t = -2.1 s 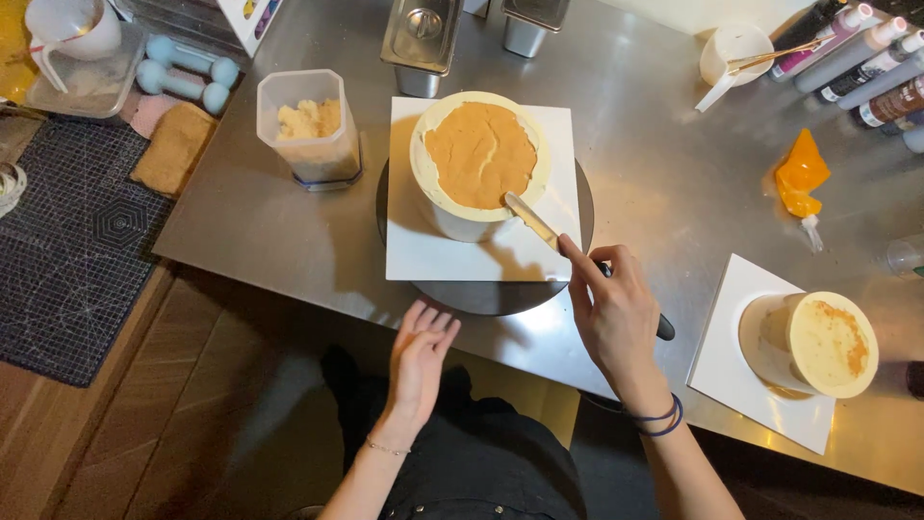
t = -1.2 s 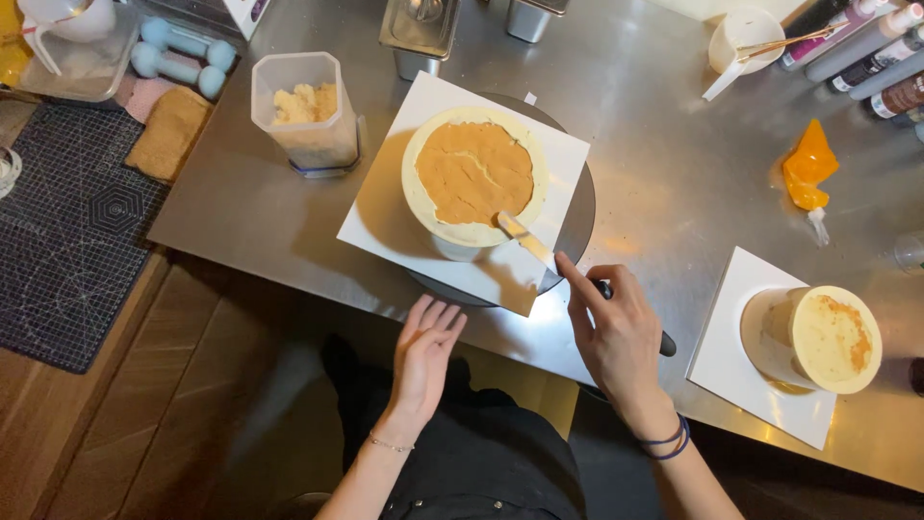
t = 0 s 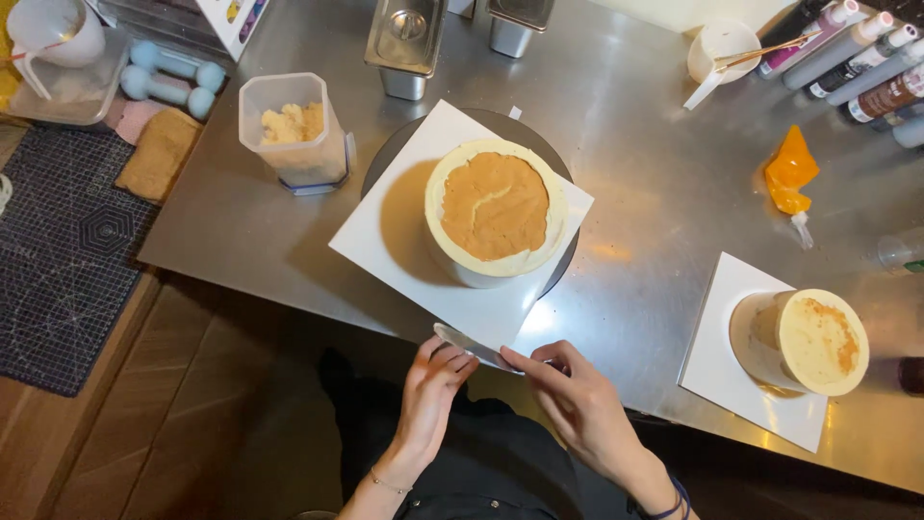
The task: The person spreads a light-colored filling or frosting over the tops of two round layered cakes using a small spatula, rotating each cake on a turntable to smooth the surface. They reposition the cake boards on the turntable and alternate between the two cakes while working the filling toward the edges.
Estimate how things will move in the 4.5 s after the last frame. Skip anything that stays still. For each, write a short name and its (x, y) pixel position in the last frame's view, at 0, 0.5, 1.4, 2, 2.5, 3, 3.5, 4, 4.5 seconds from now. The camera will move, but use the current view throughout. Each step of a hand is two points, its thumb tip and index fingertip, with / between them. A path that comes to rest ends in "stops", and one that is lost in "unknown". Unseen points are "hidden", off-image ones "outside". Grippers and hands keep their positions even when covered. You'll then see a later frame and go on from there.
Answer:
small offset spatula with black handle: (520, 364) (669, 258) (575, 85) (559, 205) (658, 300) (650, 391) outside (915, 413) outside
large frosted cake on white square board: (485, 215) (520, 208) (506, 196) (512, 210) (514, 225) (530, 218) stops
round dark gray turntable: (471, 211) (484, 208) (478, 213) (490, 213) (490, 219) (507, 212) stops
left hand: (456, 369)/(455, 335) (383, 321)/(385, 276) (414, 339)/(436, 307) (391, 313)/(398, 277) (363, 299)/(361, 271) (403, 314)/(413, 292) (515, 375)/(526, 367) (709, 444)/(706, 429) (728, 452)/(714, 423)
right hand: (537, 387)/(504, 349) (684, 276)/(677, 255) (540, 113)/(550, 97) (536, 224)/(542, 226) (666, 321)/(653, 287) (647, 407)/(649, 375) outside (902, 423)/(907, 397) outside

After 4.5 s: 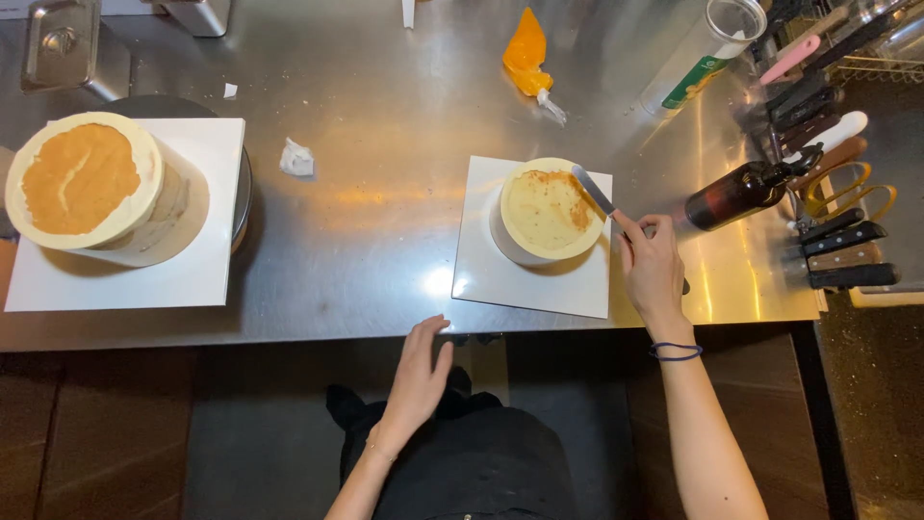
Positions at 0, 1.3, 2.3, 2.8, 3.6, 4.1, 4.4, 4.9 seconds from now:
small offset spatula with black handle: (625, 224) (624, 228) (634, 251) (633, 234) (201, 189) (203, 285) (185, 280) (171, 271)
large frosted cake on white square board: (104, 191) (104, 191) (104, 191) (104, 191) (100, 206) (106, 208) (122, 202) (128, 177)
round dark gray turntable: (139, 194) (139, 194) (139, 194) (139, 194) (134, 215) (131, 215) (142, 220) (154, 210)
left hand: (449, 345)/(444, 323) (468, 352)/(460, 318) (460, 352)/(455, 319) (445, 355)/(441, 324) (18, 329)/(44, 304) (37, 337)/(62, 301) (83, 353)/(106, 316) (86, 335)/(106, 298)
right hand: (620, 239)/(619, 215) (618, 241)/(615, 219) (630, 262)/(622, 240) (627, 264)/(634, 223) (213, 209)/(193, 182) (217, 305)/(192, 273) (196, 316)/(172, 286) (182, 288)/(165, 260)

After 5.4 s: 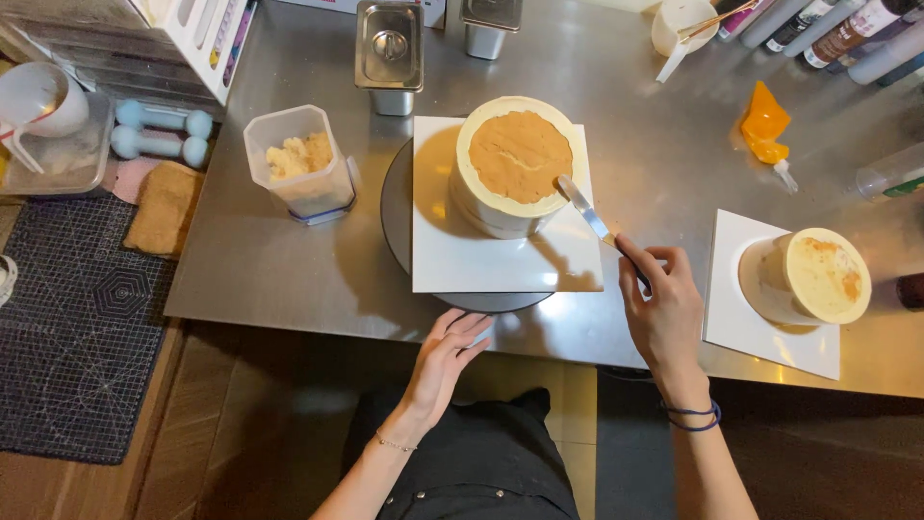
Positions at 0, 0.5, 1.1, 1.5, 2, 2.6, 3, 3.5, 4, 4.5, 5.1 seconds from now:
small offset spatula with black handle: (616, 243) (609, 260) (643, 124) (543, 213) (589, 162) (638, 189) (612, 196) (623, 200) (641, 230) (633, 245) (595, 168)
large frosted cake on white square board: (515, 169) (507, 161) (501, 165) (500, 161) (501, 163) (515, 176) (524, 184) (519, 197) (512, 211) (498, 214) (485, 205)
left hand: (465, 337)/(472, 308) (457, 338)/(465, 307) (450, 333)/(462, 302) (442, 329)/(459, 301) (415, 310)/(431, 286) (371, 277)/(382, 249) (357, 278)/(381, 253) (351, 294)/(396, 270) (343, 293)/(381, 270) (361, 293)/(404, 275) (332, 279)/(377, 257)
right hand: (620, 264)/(621, 239) (632, 287)/(614, 261) (629, 142)/(636, 128) (529, 220)/(542, 208) (583, 171)/(578, 151) (636, 204)/(630, 183) (607, 209)/(602, 189) (617, 212)/(611, 192) (636, 249)/(628, 224) (631, 262)/(624, 235) (595, 178)/(587, 160)

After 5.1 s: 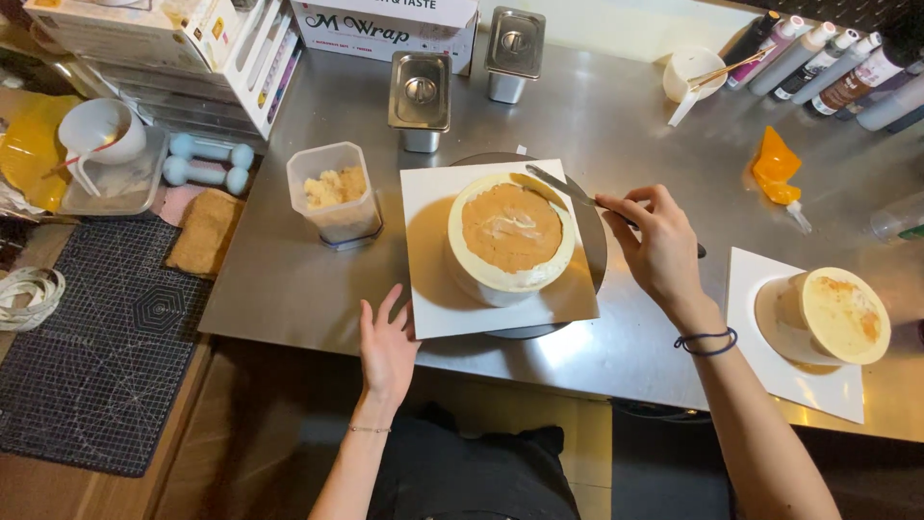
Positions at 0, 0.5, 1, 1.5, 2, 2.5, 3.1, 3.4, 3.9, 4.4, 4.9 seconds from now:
small offset spatula with black handle: (609, 207) (606, 229) (605, 207) (608, 227) (600, 233) (604, 189) (608, 171) (620, 212) (631, 188) (633, 181) (643, 203)
large frosted cake on white square board: (507, 238) (500, 232) (499, 230) (501, 220) (504, 210) (508, 205) (512, 197) (518, 199) (532, 202) (537, 211) (540, 222)
left hand: (361, 303)/(402, 285) (350, 291)/(391, 269) (355, 285)/(394, 263) (374, 291)/(407, 271) (381, 306)/(412, 286) (375, 290)/(403, 269) (419, 317)/(431, 296) (407, 310)/(427, 287) (408, 317)/(417, 288) (391, 300)/(395, 273) (415, 312)/(428, 294)
right hand: (610, 216)/(602, 200) (608, 241)/(598, 222) (603, 218)/(597, 198) (610, 242)/(596, 220) (601, 245)/(590, 223) (601, 200)/(596, 182) (609, 180)/(602, 166) (628, 225)/(614, 207) (630, 196)/(620, 180) (634, 192)/(625, 174) (644, 215)/(636, 196)

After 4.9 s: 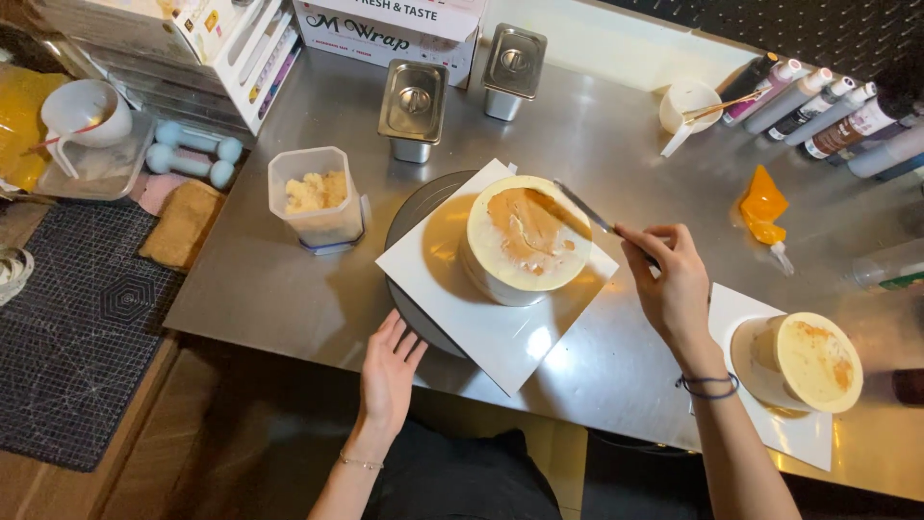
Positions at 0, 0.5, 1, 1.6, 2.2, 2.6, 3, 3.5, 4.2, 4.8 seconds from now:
small offset spatula with black handle: (624, 237) (624, 278) (602, 293) (596, 288) (601, 273) (590, 248) (625, 294) (634, 226) (591, 278) (588, 285)
large frosted cake on white square board: (521, 244) (521, 257) (510, 260) (506, 262) (498, 262) (495, 265) (493, 269) (496, 260) (488, 261) (488, 261)
left hand: (385, 324)/(402, 306) (384, 336)/(394, 309) (350, 327)/(379, 303) (347, 312)/(374, 290) (337, 298)/(365, 279) (335, 288)/(365, 269) (336, 297)/(363, 274) (358, 340)/(378, 308) (349, 326)/(370, 297) (363, 336)/(381, 307)
right hand: (623, 249)/(618, 229) (623, 289)/(616, 269) (606, 300)/(595, 280) (602, 297)/(591, 275) (604, 285)/(593, 264) (593, 259)/(585, 241) (628, 310)/(619, 291) (625, 210)/(647, 235) (589, 294)/(582, 269) (586, 298)/(585, 276)

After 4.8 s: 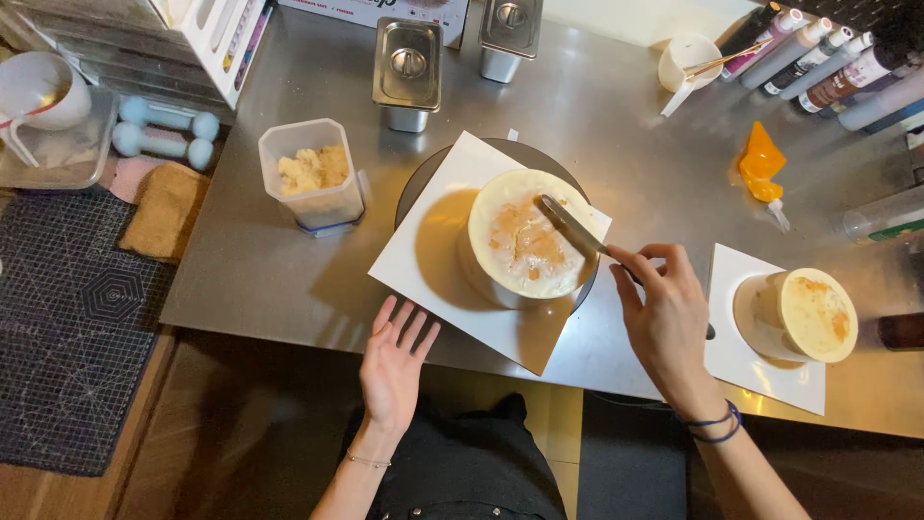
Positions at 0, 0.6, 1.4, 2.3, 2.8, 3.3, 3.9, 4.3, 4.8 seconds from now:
small offset spatula with black handle: (618, 259) (659, 305) (633, 325) (497, 116) (589, 207) (568, 273) (592, 260) (781, 329) (677, 352)
large frosted cake on white square board: (524, 241) (524, 241) (504, 244) (494, 239) (486, 238) (485, 233) (504, 242) (507, 263) (490, 338)
left hand: (384, 326)/(396, 295) (359, 312)/(373, 281) (428, 324)/(439, 318) (456, 336)/(460, 328) (405, 306)/(418, 308) (395, 295)/(414, 292) (420, 315)/(436, 308) (429, 345)/(436, 332) (435, 406)/(441, 383)
right hand: (615, 272)/(614, 249) (663, 325)/(654, 292) (627, 330)/(619, 324) (481, 136)/(497, 132) (589, 243)/(577, 215) (587, 287)/(548, 248) (594, 273)/(568, 240) (738, 329)/(753, 296) (662, 367)/(658, 344)

